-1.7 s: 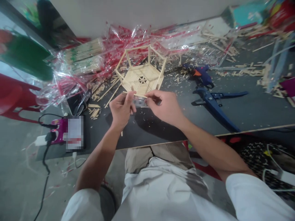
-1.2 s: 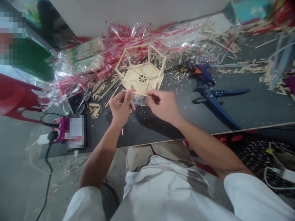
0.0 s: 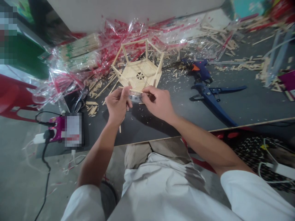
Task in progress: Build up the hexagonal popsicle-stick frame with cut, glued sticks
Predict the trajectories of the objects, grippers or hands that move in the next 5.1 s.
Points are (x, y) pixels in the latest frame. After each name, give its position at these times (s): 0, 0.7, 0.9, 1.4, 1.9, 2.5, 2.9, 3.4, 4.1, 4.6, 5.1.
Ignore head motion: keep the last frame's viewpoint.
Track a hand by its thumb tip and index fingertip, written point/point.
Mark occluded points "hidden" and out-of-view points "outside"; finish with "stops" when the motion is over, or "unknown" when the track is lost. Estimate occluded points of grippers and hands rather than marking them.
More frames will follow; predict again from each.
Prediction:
clear plastic ruler: (136, 98) (136, 98) (137, 98) (138, 97) (142, 101) (141, 102) (143, 101) (143, 102) (143, 108) stops
thin wooden stick: (136, 91) (136, 91) (136, 91) (137, 92) (142, 96) (142, 98) (144, 98) (144, 98) (142, 100) stops
left hand: (128, 87)/(132, 90) (128, 86)/(132, 90) (128, 86)/(132, 91) (130, 89)/(133, 87) (140, 101)/(142, 95) (140, 101)/(143, 97) (140, 101)/(144, 98) (140, 101)/(143, 100) (136, 102)/(139, 102) stops
right hand: (143, 94)/(140, 96) (143, 95)/(140, 97) (144, 95)/(140, 97) (147, 95)/(143, 98) (147, 99)/(142, 99) (147, 99)/(142, 100) (147, 99)/(142, 99) (147, 98)/(142, 100) (145, 102)/(142, 104) (144, 102)/(144, 101) (145, 104)/(144, 102)

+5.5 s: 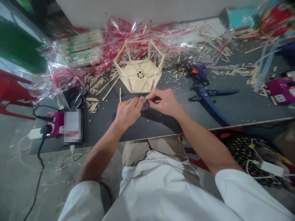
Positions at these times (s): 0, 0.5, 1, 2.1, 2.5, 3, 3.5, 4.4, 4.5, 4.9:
blue cutting pliers: (206, 98) (206, 98) (206, 98) (210, 99) (193, 108) (166, 106) (161, 105) (157, 102) stops
left hand: (139, 102)/(142, 100) (138, 104)/(142, 101) (138, 103)/(142, 101) (143, 102)/(146, 101) (145, 100)/(147, 96) (146, 102)/(148, 97) (148, 104)/(149, 99) (147, 103)/(148, 99) (147, 103)/(148, 99) (147, 108)/(144, 105)
right hand: (148, 102)/(147, 102) (148, 103)/(147, 102) (149, 102)/(147, 102) (207, 105)/(215, 91) (192, 116)/(191, 115) (164, 116)/(163, 112) (160, 117)/(160, 112) (158, 107)/(164, 118) stops

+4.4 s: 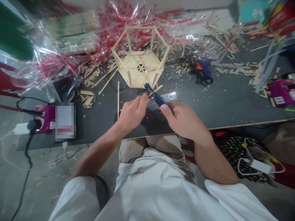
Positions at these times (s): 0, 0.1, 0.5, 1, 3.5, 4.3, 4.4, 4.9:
thin wooden stick: (149, 96) (149, 95) hidden hidden hidden (159, 63) (157, 64) (155, 66)
blue cutting pliers: (159, 99) (157, 99) (159, 99) (196, 98) (218, 91) stops
left hand: (147, 100)/(148, 95) (147, 100)/(148, 95) (147, 105)/(144, 102) (121, 90)/(123, 91) (152, 62)/(143, 67) (156, 71)/(149, 80) (156, 72)/(149, 80) (152, 67)/(146, 77)
right hand: (159, 104)/(165, 116) (159, 104)/(165, 117) (160, 103)/(166, 115) (193, 105)/(205, 101) unknown

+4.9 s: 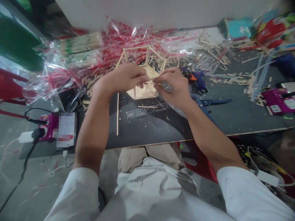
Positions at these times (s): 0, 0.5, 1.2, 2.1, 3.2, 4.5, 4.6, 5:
thin wooden stick: (151, 80) (149, 79) (149, 80) (149, 80) hidden (143, 99) (143, 98) (146, 95)
blue hot glue gun: (198, 78) (198, 78) (198, 78) (198, 78) (198, 78) (196, 63) (196, 62) (180, 69)
left hand: (148, 81)/(143, 89) (144, 87)/(140, 92) (144, 85)/(138, 90) (144, 85)/(138, 91) (151, 89)/(150, 91) (146, 100)/(145, 101) stops
right hand: (155, 86)/(153, 85) (153, 87)/(151, 86) (152, 87)/(152, 86) (152, 87)/(153, 86) (166, 78)/(168, 75) unknown

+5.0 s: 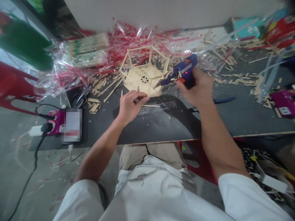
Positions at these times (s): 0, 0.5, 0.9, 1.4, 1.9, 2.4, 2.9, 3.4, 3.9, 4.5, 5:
thin wooden stick: (149, 94) (151, 95) (151, 95) (141, 92) (137, 91) (137, 91) (145, 95) (154, 75) hidden hidden hidden
blue hot glue gun: (183, 69) (183, 70) (183, 71) (189, 72) (178, 77) (179, 77) (206, 61) (204, 66) (202, 73) stops
left hand: (148, 98)/(147, 98) (150, 100)/(149, 100) (150, 100)/(149, 100) (142, 91)/(139, 93) (135, 85)/(135, 90) (137, 86)/(136, 91) (145, 91)/(141, 93) (157, 74)/(154, 75) (152, 74)/(145, 81) (135, 65)/(134, 71) (135, 62)/(135, 69)
right hand: (176, 83)/(180, 77) (177, 84)/(180, 79) (176, 85)/(179, 79) (170, 89)/(185, 77) (171, 89)/(174, 80) (171, 88)/(174, 78) (191, 76)/(197, 69) (177, 77)/(174, 76) (149, 73)/(145, 71) (151, 81)/(147, 83) (150, 82)/(145, 82)

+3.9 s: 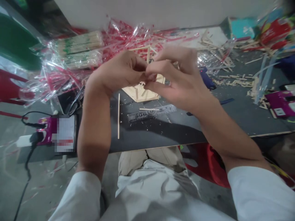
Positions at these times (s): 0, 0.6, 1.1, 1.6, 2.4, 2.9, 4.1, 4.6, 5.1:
thin wooden stick: hidden hidden hidden hidden (157, 76) (157, 86) (147, 87) stops
left hand: (151, 79)/(145, 86) (133, 69)/(131, 75) (133, 65)/(133, 73) (135, 66)/(134, 74) (155, 81)/(153, 81) (156, 90)/(149, 94) unknown
right hand: (150, 79)/(145, 76) (151, 85)/(146, 87) (149, 86)/(143, 86) (148, 88)/(143, 87) (151, 102)/(153, 80) (154, 96)/(156, 82) (152, 90)/(154, 88) stops

